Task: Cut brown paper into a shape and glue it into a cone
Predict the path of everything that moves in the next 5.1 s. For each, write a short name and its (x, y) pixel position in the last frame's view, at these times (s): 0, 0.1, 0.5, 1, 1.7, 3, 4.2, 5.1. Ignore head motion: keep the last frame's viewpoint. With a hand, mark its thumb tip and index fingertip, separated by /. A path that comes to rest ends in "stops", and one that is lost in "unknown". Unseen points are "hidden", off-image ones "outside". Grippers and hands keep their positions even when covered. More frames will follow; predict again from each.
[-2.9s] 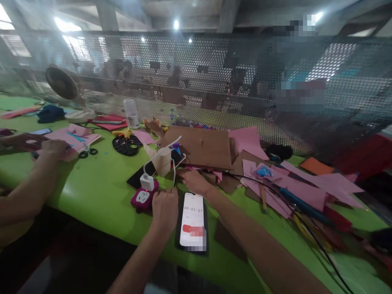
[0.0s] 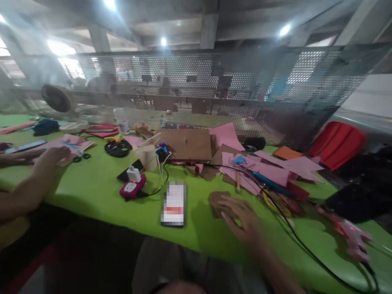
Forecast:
smartphone with lit screen: (174, 204) (174, 204) (174, 204) (171, 204) (162, 207) (161, 200) stops
small brown paper piece: (219, 203) (219, 203) (219, 203) (219, 203) (219, 203) (222, 202) (217, 173) (218, 175)
right hand: (224, 212)/(218, 205) (210, 215)/(204, 210) (196, 223)/(189, 212) (185, 230)/(178, 210) (179, 238)/(170, 209) (230, 208)/(224, 190) (236, 169)/(229, 166) (228, 187)/(220, 183)

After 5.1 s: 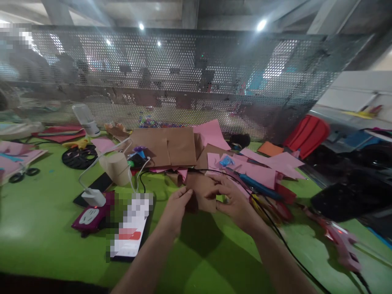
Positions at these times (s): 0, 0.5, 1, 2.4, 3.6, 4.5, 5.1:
small brown paper piece: (201, 193) (203, 189) (210, 188) (214, 192) (212, 190) (210, 190) (214, 191)
left hand: (198, 190)/(198, 192) (205, 196)/(208, 187) (208, 198)/(212, 187) (201, 206)/(209, 184) (210, 198)/(211, 204) (205, 197)/(208, 199) (208, 200)/(207, 200)
right hand: (214, 200)/(205, 197) (209, 192)/(213, 195) (214, 188)/(221, 194) (217, 185)/(219, 197) (216, 189)/(221, 191) (216, 189)/(220, 184) (218, 186)/(221, 186)

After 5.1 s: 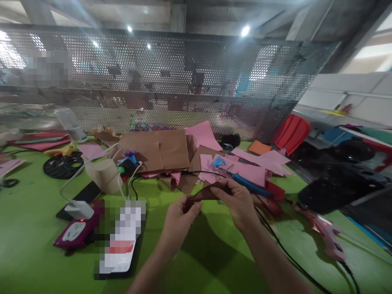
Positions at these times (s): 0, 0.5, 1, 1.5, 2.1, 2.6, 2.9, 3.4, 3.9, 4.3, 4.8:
small brown paper piece: (206, 194) (206, 194) (202, 200) (204, 192) (197, 190) (209, 191) (217, 183) (208, 186) (196, 193) (195, 195) (191, 195)
yellow-handled scissors: (260, 206) (260, 206) (260, 206) (260, 206) (260, 206) (260, 206) (260, 206) (260, 206) (254, 210) (260, 204) (292, 209)
left hand: (201, 203)/(201, 202) (196, 198)/(196, 204) (201, 204)/(203, 211) (194, 199)/(196, 208) (196, 197)/(194, 208) (199, 199)/(196, 208) (189, 194)/(189, 202) (193, 196)/(193, 205) (195, 197)/(193, 206) (193, 199)/(193, 202) (193, 202)/(191, 205)
right hand: (210, 188)/(213, 187) (210, 189)/(212, 189) (202, 197)/(206, 197) (196, 200)/(197, 191) (212, 186)/(213, 190) (209, 192)/(212, 192) (220, 183)/(219, 182) (211, 186)/(212, 187) (256, 201)/(255, 202) (262, 206)/(262, 195) (295, 212)/(280, 198)

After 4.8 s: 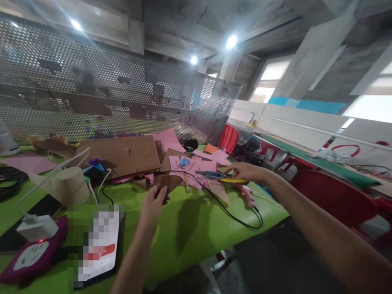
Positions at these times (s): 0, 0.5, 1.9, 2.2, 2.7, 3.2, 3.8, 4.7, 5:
small brown paper piece: (168, 183) (168, 182) (169, 183) (170, 182) (171, 182) (172, 182) (173, 183) (177, 185) (178, 186)
yellow-handled scissors: (228, 178) (230, 171) (206, 195) stops
right hand: (231, 181)/(223, 176) (226, 169)/(222, 169) (205, 205)/(192, 195) (205, 204)/(194, 195) (203, 206)/(195, 197) stops

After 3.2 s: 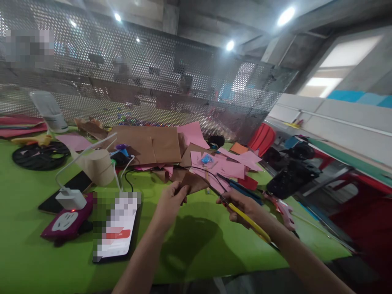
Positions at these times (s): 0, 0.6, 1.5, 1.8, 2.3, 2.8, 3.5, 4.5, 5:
small brown paper piece: (192, 182) (193, 183) (198, 186) (199, 188) (200, 190) (202, 194) (185, 180) (192, 181) (188, 184)
yellow-handled scissors: (236, 210) (235, 210) (234, 210) (235, 211) (233, 211) (233, 211) (229, 196) (236, 199) (236, 199)
left hand: (189, 186)/(185, 196) (188, 184)/(184, 196) (190, 187)/(187, 196) (192, 189)/(192, 196) (194, 189)/(190, 199) (197, 191)/(194, 200) (184, 181)/(182, 190) (191, 188)/(190, 176) (181, 178)/(184, 179)
right hand: (223, 216)/(218, 203) (227, 219)/(218, 203) (224, 217)/(218, 205) (225, 217)/(218, 206) (223, 215)/(218, 207) (225, 219)/(217, 205) (223, 195)/(221, 187) (196, 176)/(199, 167) (194, 185)/(194, 170)

